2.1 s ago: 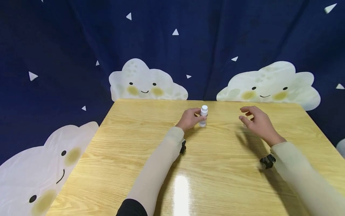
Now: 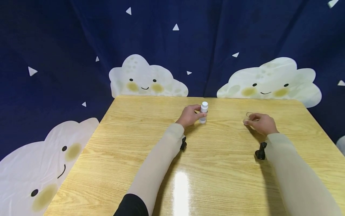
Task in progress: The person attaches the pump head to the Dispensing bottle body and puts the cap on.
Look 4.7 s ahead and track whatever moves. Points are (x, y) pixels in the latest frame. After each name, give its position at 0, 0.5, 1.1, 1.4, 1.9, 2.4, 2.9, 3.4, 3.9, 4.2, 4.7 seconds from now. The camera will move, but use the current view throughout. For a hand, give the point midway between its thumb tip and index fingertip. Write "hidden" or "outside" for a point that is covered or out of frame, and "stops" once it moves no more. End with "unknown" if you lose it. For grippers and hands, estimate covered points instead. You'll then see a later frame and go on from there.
clear plastic cap: (249, 118) (248, 118) (239, 116) (235, 115) (227, 112) (223, 110) (220, 109) (218, 108) (217, 107) (218, 106) (218, 104)
right hand: (247, 120) (247, 120) (239, 118) (234, 116) (227, 114) (224, 111) (222, 109) (219, 109) (219, 108) stops

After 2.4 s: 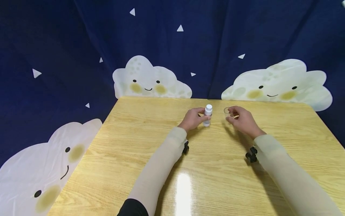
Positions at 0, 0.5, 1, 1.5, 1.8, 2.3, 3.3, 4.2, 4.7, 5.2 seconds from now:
clear plastic cap: (228, 113) (225, 112) (223, 111) (222, 110) (222, 109) (223, 106) (221, 103) (214, 101) (210, 104) (210, 104)
right hand: (229, 114) (227, 112) (224, 112) (224, 110) (224, 110) (226, 109) (224, 102) (216, 100) (212, 104) (211, 105)

